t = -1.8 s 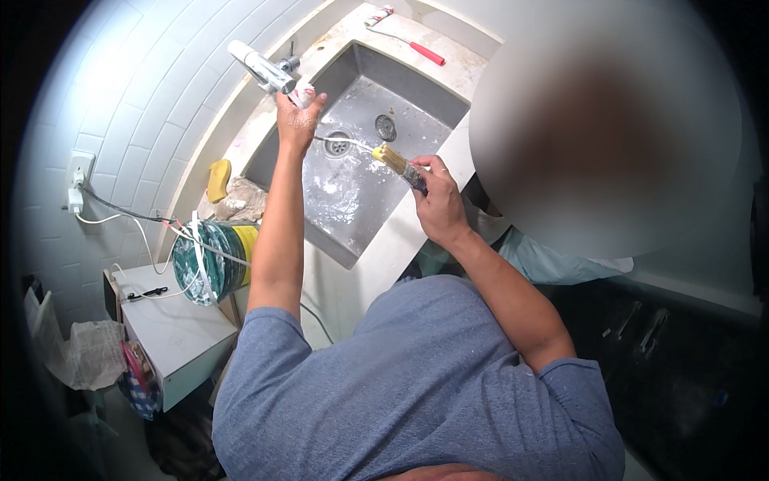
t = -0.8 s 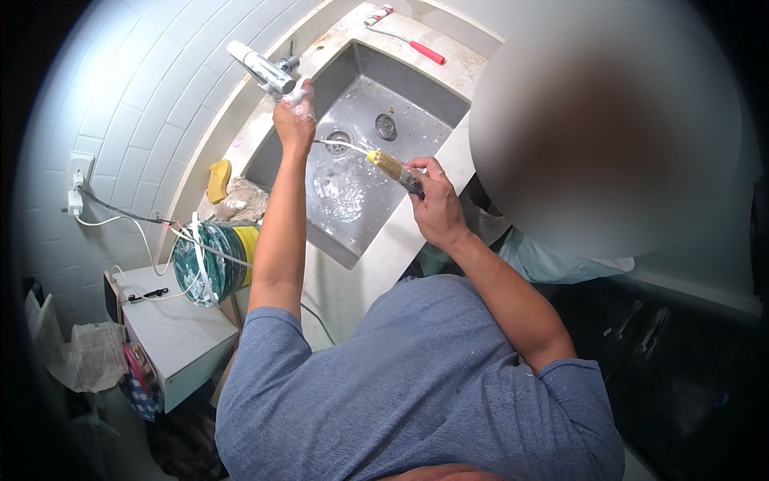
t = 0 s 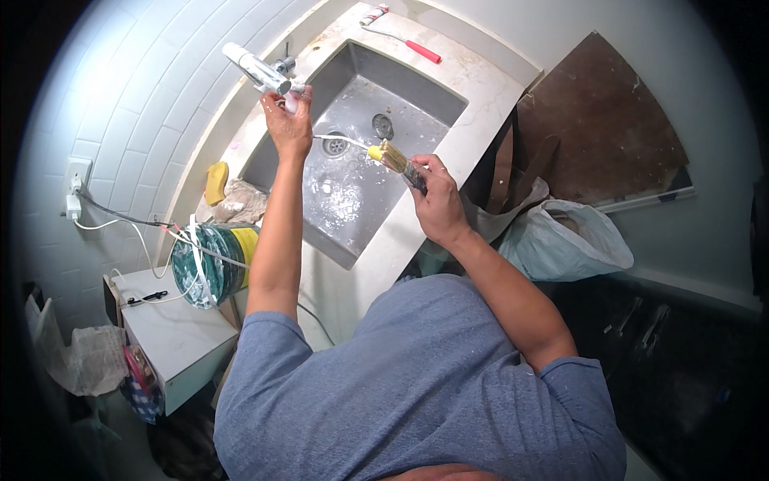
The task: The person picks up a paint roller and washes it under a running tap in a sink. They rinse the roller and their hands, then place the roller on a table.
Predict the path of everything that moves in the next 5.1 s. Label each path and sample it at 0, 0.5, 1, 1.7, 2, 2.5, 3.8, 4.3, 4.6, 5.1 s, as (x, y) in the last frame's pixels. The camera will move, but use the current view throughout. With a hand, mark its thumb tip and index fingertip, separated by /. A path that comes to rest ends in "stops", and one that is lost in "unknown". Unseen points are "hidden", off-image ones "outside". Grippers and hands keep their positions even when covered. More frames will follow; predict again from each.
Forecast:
mini paint roller with yellow-collared handle: (346, 139) (342, 151) (342, 152) (354, 159) (353, 156) (343, 159) (346, 151) (336, 142) (344, 135) (338, 166)
small paintbrush with dark handle: (408, 172) (407, 178) (404, 180) (418, 169) (421, 167) (412, 169) (417, 170) (412, 163) (418, 156) (392, 187)
left hand: (303, 86)/(290, 94) (313, 86)/(307, 109) (308, 101)/(307, 112) (297, 105)/(299, 111) (303, 99)/(300, 101) (326, 108)/(315, 118) (288, 51)/(290, 45) (279, 54)/(279, 47) (297, 104)/(306, 100) (315, 104)/(310, 126)
right hand: (413, 186)/(399, 154) (413, 193)/(401, 167) (410, 193)/(399, 170) (418, 179)/(418, 174) (419, 181)/(409, 167) (407, 180)/(396, 165) (405, 181)/(417, 191) (398, 173)/(411, 182) (403, 167)/(409, 171) (391, 201)/(393, 192)

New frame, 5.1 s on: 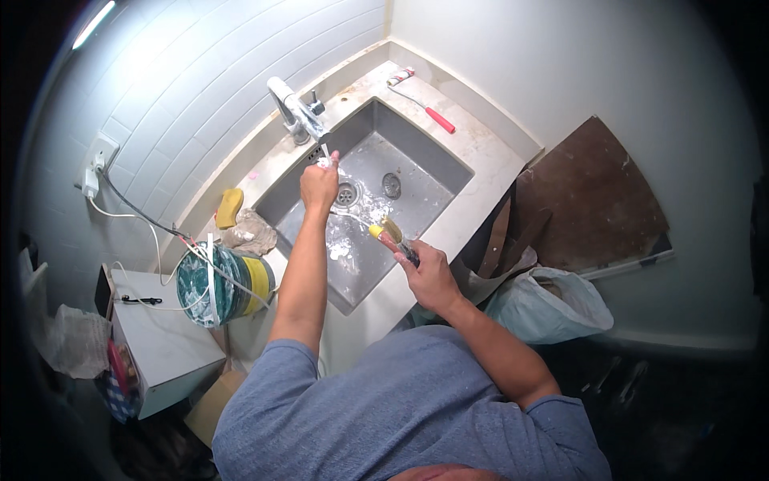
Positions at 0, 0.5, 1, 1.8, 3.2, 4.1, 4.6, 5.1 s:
mini paint roller with yellow-collared handle: (353, 218) (364, 242) (362, 251) (358, 248) (369, 216) (363, 239) (382, 202) (374, 218)
small paintbrush with dark handle: (402, 245) (417, 245) (402, 258) (393, 260) (410, 251) (400, 258) (409, 206) (395, 225)
left hand: (339, 155)/(329, 175) (354, 188)/(343, 206) (346, 185)/(343, 201) (322, 174)/(343, 186) (322, 201)/(321, 199) (316, 183)/(337, 190) (329, 202)/(343, 205) (332, 205)/(350, 209)
right hand: (401, 258)/(403, 250) (399, 275)/(397, 277) (388, 290)/(386, 288) (383, 288)/(392, 295) (404, 267)/(408, 237) (396, 280)/(408, 280) (403, 229)/(411, 226) (396, 245)/(403, 244)

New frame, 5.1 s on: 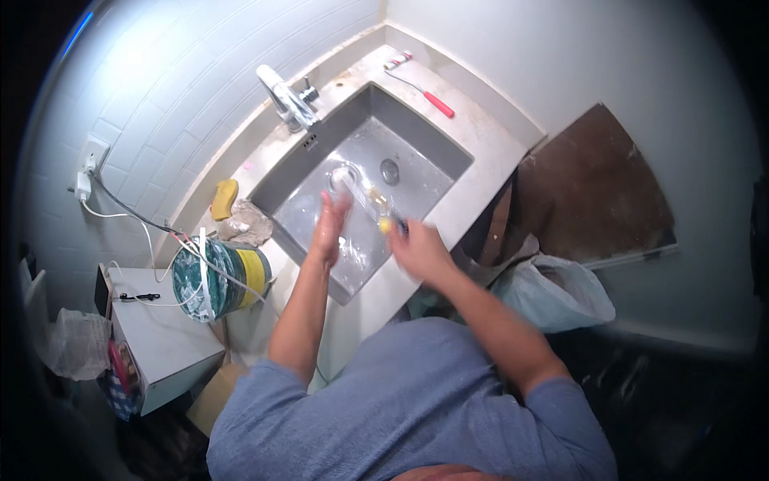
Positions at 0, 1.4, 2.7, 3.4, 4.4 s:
mini paint roller with yellow-collared handle: (369, 207) (450, 301) outside outside outside
small paintbrush with dark handle: (390, 214) (515, 300) outside outside outside
left hand: (326, 194)/(346, 197) (367, 382)/(392, 403) (347, 480)/outside outside outside
right hand: (392, 235)/(400, 234) (500, 332)/(488, 316) outside outside outside

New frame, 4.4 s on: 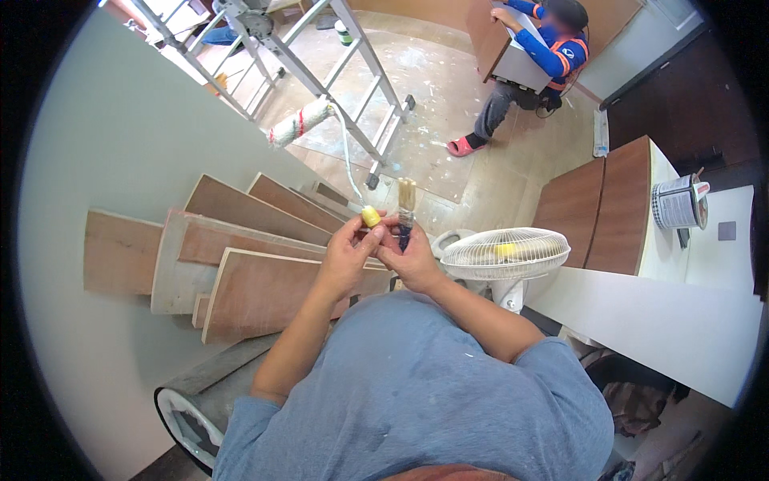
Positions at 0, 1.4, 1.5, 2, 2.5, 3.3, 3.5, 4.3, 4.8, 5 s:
mini paint roller with yellow-collared handle: (351, 174) (394, 36) (391, 29) (407, 3) outside outside outside outside outside outside
small paintbrush with dark handle: (406, 219) (494, 178) (498, 162) (449, 48) outside outside outside outside outside outside
left hand: (383, 230)/(384, 218) (380, 69)/(375, 70) (378, 62)/(373, 64) (397, 27)/(397, 27) outside outside outside outside outside outside
right hand: (372, 247)/(379, 222) (488, 191)/(484, 188) (488, 175)/(488, 172) (442, 59)/(441, 58) outside outside outside outside outside outside

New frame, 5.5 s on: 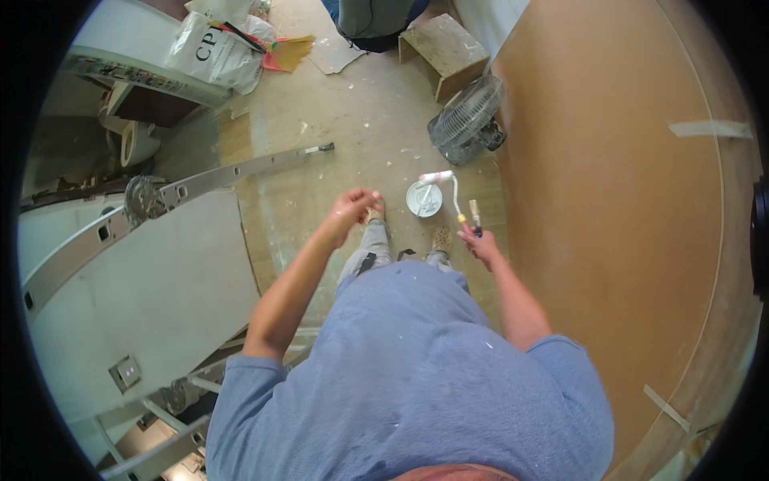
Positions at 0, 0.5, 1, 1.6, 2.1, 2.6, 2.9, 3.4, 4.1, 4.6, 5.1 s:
mini paint roller with yellow-collared handle: (455, 201) (358, 192) (308, 233) (308, 236) (312, 214) (307, 143) (276, 109) (240, 97) (233, 19) outside outside
small paintbrush with dark handle: (477, 222) (402, 214) (446, 214) (433, 207) (452, 218) (458, 215) (440, 166) (408, 93) hidden hidden hidden
green paint bucket with white lid: (424, 198) (424, 198) (424, 198) (426, 198) (436, 204) (440, 206) (419, 155) (386, 81) hidden hidden hidden
left hand: (376, 195)/(378, 200) (368, 213)/(370, 219) (307, 258)/(304, 265) (304, 259)/(300, 266) (309, 242)/(305, 248) (306, 164)/(302, 174) (278, 128)/(275, 137) (237, 113)/(236, 121) (223, 34)/(222, 41) outside outside
right hand: (459, 232)/(468, 239) (385, 222)/(384, 230) (436, 218)/(435, 220) (424, 210)/(422, 212) (443, 227)/(443, 223) (450, 223)/(447, 220) (440, 187)/(436, 184) (399, 103)/(398, 103) (331, 46)/(338, 47) (319, 1)/(323, 3) outside

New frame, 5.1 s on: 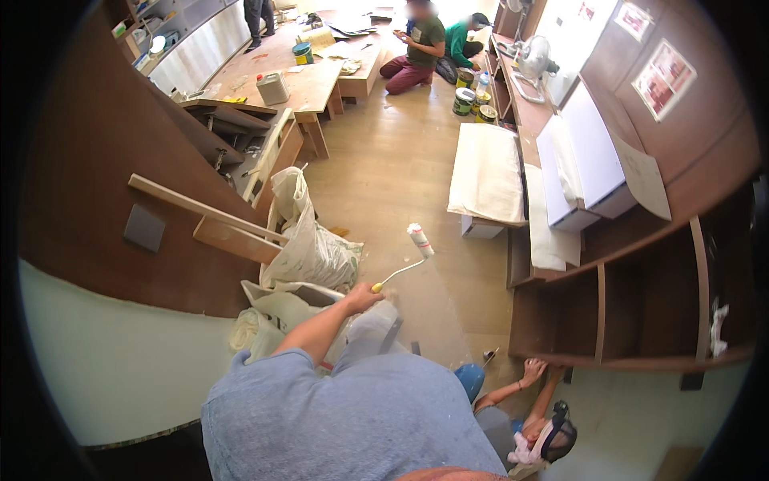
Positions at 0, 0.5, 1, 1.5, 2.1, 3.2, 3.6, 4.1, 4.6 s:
mini paint roller with yellow-collared handle: (400, 271) (370, 195) (358, 127) (332, 101) (301, 78) (309, 51) (321, 74) (323, 84) (314, 60)
small paintbrush with dark handle: hidden hidden hidden (433, 110) (331, 59) (312, 53) (322, 74) (326, 82) (318, 59)
green paint bucket with white lid: hidden hidden hidden (431, 107) (324, 58) (311, 52) stops
left hand: (384, 296)/(373, 301) (357, 218)/(352, 222) (355, 143)/(349, 150) (333, 114)/(328, 122) (305, 85)/(301, 92) (323, 53)/(323, 58) (314, 74)/(315, 78) (320, 93)/(320, 97) (310, 77)/(304, 80)
right hand: (463, 380)/(463, 377) (477, 292)/(477, 293) (483, 226)/(484, 228) (436, 113)/(438, 116) (336, 60)/(333, 64) (311, 55)/(311, 59) (323, 75)/(323, 80) (327, 83)/(330, 82) (321, 63)/(320, 65)

